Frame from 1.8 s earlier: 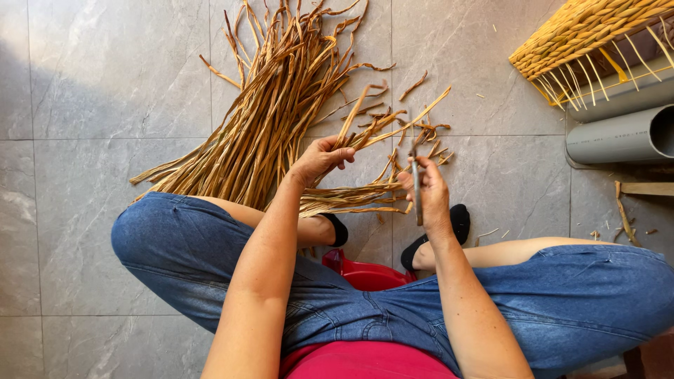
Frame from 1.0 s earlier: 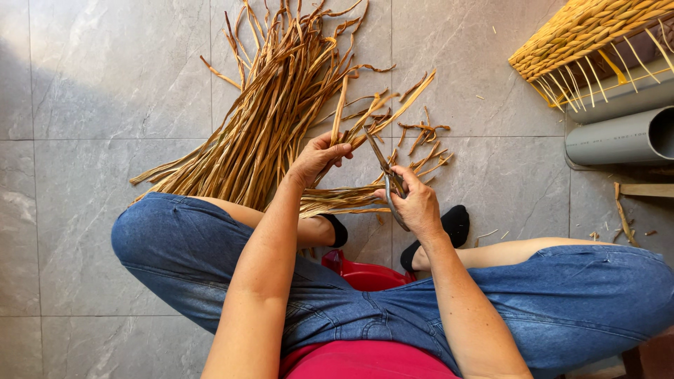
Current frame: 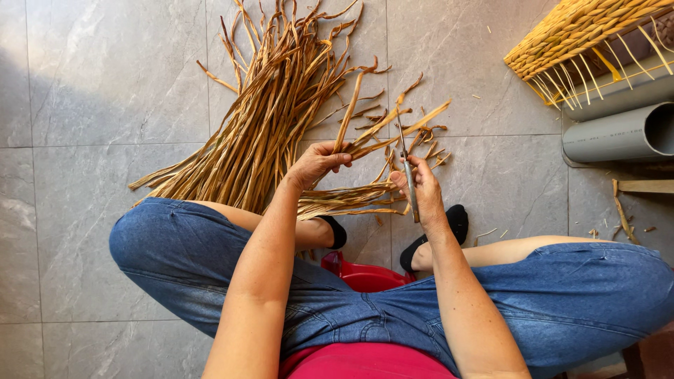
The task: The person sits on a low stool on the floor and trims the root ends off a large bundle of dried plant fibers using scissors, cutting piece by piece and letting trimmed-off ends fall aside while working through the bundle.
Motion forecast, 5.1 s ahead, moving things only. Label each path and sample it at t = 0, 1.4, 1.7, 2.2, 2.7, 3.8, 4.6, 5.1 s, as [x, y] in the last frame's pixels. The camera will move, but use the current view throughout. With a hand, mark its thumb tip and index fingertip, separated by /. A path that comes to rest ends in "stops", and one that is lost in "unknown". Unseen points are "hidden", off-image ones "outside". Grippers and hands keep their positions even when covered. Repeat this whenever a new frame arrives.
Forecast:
metal scissors: [408, 168] [429, 155] [408, 161] [422, 157] [442, 167] [364, 216] [362, 208] [376, 186]
small bunch of dried fibers: [353, 147] [354, 158] [354, 169] [359, 181] [356, 185] hidden hidden hidden
small bunch of dried fibers: hidden hidden hidden hidden hidden [290, 126] [359, 151] [331, 130]
left hand: [356, 153]/[361, 143] [351, 163]/[355, 164] [352, 172]/[358, 171] [362, 182]/[371, 177] [361, 194]/[355, 170] [299, 146]/[286, 132] [363, 197]/[365, 192] [339, 135]/[342, 141]
right hand: [393, 172]/[402, 159] [427, 154]/[420, 156] [411, 158]/[394, 156] [416, 153]/[406, 148] [435, 149]/[456, 127] [365, 224]/[364, 209] [362, 220]/[360, 203] [370, 194]/[375, 176]

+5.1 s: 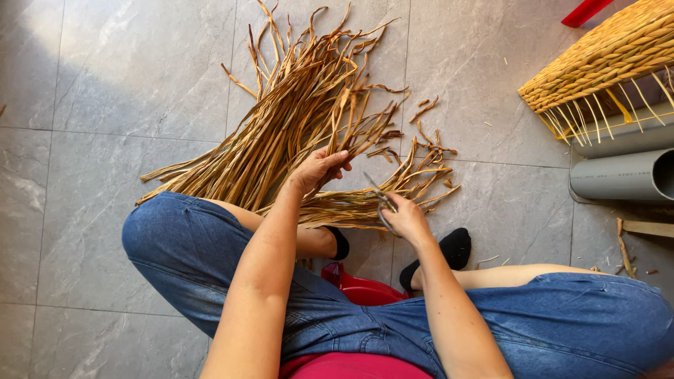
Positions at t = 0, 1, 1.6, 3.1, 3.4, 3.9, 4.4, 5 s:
metal scissors: [383, 200] [383, 192] [379, 194] [400, 188] [403, 180] [419, 184] [408, 191] [401, 188]
small bunch of dried fibers: [345, 142] [341, 140] [341, 142] [345, 144] [356, 153] [359, 157] [360, 155] [367, 165]
left hand: [353, 147]/[355, 153] [347, 144]/[357, 148] [350, 149]/[354, 146] [356, 151]/[357, 147] [363, 164]/[364, 158] [366, 169]/[366, 166] [367, 169]/[369, 161] [370, 174]/[373, 176]
right hand: [377, 207]/[383, 191] [372, 208]/[385, 184] [369, 213]/[382, 188] [382, 200]/[402, 178] [387, 195]/[404, 174] [403, 185]/[415, 170] [394, 198]/[404, 176] [386, 201]/[401, 178]

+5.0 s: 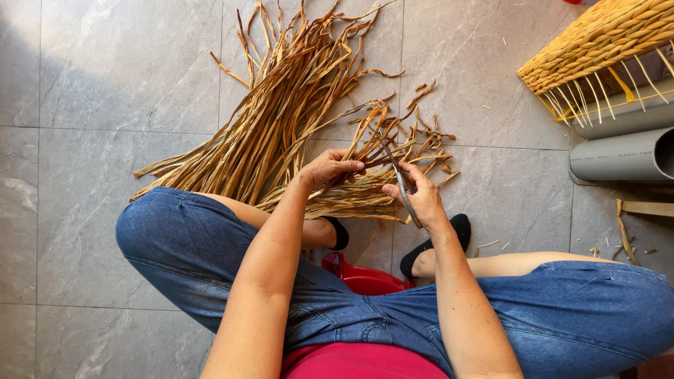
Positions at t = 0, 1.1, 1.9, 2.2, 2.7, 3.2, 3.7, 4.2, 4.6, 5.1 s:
metal scissors: [398, 176] [410, 169] [430, 156] [427, 156] [427, 175] [429, 183] [405, 175] [435, 188] [440, 171] [394, 176]
small bunch of dried fibers: [363, 153] [370, 156] [386, 158] [406, 152] [402, 140] [390, 131] [394, 146] [379, 137] [381, 143] [375, 146]
left hand: [367, 163]/[369, 164] [366, 166]/[367, 173] [377, 186]/[382, 180] [401, 164]/[406, 156] [391, 145]/[395, 146] [381, 136]/[380, 138] [387, 147]/[387, 148] [372, 134]/[371, 135] [372, 140]/[373, 140] [364, 138]/[374, 152]
right hand: [384, 189]/[398, 165] [401, 173]/[398, 168] [412, 164]/[434, 147] [408, 167]/[433, 146] [415, 171]/[425, 159] [417, 182]/[419, 172] [391, 187]/[398, 169] [437, 176]/[429, 173] [437, 172]/[430, 167] [402, 175]/[385, 172]

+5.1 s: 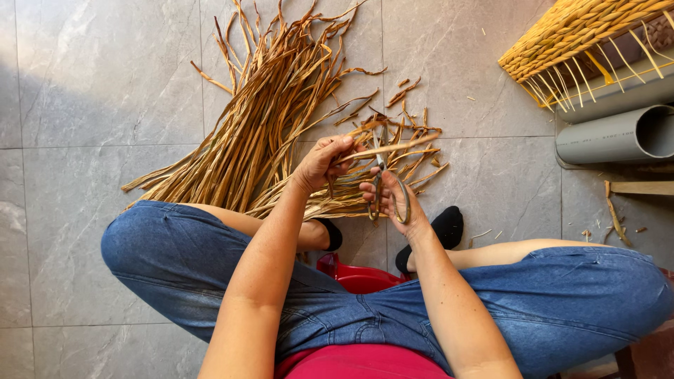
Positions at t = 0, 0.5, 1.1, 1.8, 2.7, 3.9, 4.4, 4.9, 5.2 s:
metal scissors: [383, 174] [426, 158] [455, 155] [362, 214] [362, 216] [361, 214] [361, 213] [373, 194] [393, 195]
small bunch of dried fibers: hidden hidden hidden hidden [307, 143] [352, 144] [373, 162] [364, 135] [359, 129]
left hand: [349, 138]/[360, 151] [354, 144]/[365, 157] [357, 155]/[329, 132] [297, 150]/[262, 145] [315, 174]/[302, 164] [358, 171]/[348, 155] [370, 183]/[366, 175] [359, 152]/[365, 140] [356, 150]/[361, 130]
right hand: [390, 172]/[374, 171] [423, 158]/[415, 149] [443, 154]/[451, 142] [362, 222]/[361, 213] [361, 224]/[362, 215] [363, 224]/[363, 212] [360, 222]/[361, 211] [370, 205]/[375, 194] [394, 207]/[398, 192]

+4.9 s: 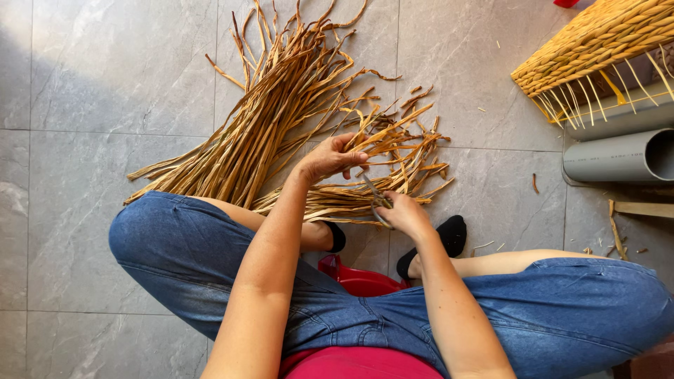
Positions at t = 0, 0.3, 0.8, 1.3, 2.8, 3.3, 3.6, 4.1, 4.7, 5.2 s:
metal scissors: [378, 198] [399, 201] [402, 181] [403, 179] [403, 181] [445, 175] [441, 184] [406, 183] [432, 170] [414, 173]
small bunch of dried fibers: [374, 139] [370, 133] [381, 137] [379, 130] [386, 144] [375, 129] [366, 117] [365, 118] [370, 121] [371, 126]
left hand: [368, 156]/[374, 144] [365, 154]/[372, 134] [371, 160]/[378, 152] [369, 143]/[371, 144] [378, 151]/[384, 157] [371, 151]/[376, 134] [359, 134]/[361, 129] [357, 132]/[361, 131] [361, 136]/[363, 136] [352, 129]/[357, 139]
right hand: [375, 209]/[380, 198] [400, 213]/[404, 198] [398, 190]/[403, 165] [397, 196]/[409, 170] [389, 198]/[404, 176] [430, 184]/[430, 174] [437, 185]/[426, 179] [401, 189]/[392, 172] [417, 179]/[419, 165] [406, 180]/[400, 169]

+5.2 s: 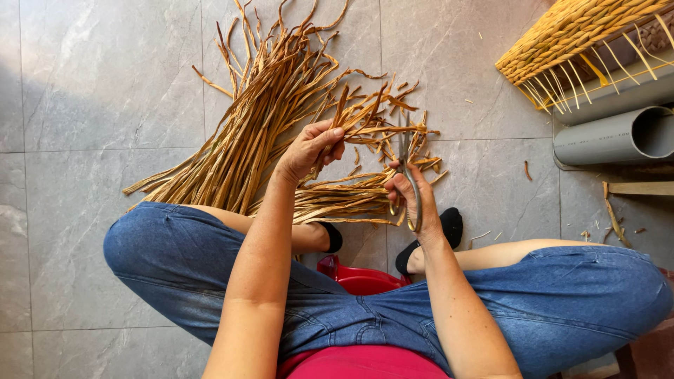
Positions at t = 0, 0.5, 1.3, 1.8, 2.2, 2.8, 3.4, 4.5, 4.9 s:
metal scissors: [404, 168] [399, 172] [426, 164] [377, 181] [421, 162] [433, 162] [439, 159] [364, 182] [364, 220]
small bunch of dried fibers: [358, 124] [358, 131] [354, 139] [351, 141] [355, 148] [372, 155] [371, 156] [371, 179] hidden
bundle of trimmed dried fibers: [345, 200] [345, 200] [345, 200] [345, 200] [345, 200] [345, 200] [345, 200] [345, 200] [335, 210]
left hand: [340, 129]/[345, 138] [338, 137]/[338, 147] [335, 142]/[336, 151] [335, 142]/[331, 151] [337, 147]/[325, 159] [356, 157]/[351, 167] [355, 160]/[348, 172] [354, 175]/[364, 171] [336, 168]/[320, 173]
right hand: [397, 176]/[391, 166] [396, 178]/[386, 169] [423, 166]/[412, 162] [385, 182]/[364, 178] [413, 171]/[408, 155] [424, 166]/[419, 157] [427, 167]/[426, 158] [361, 190]/[366, 168] [371, 226]/[366, 221]

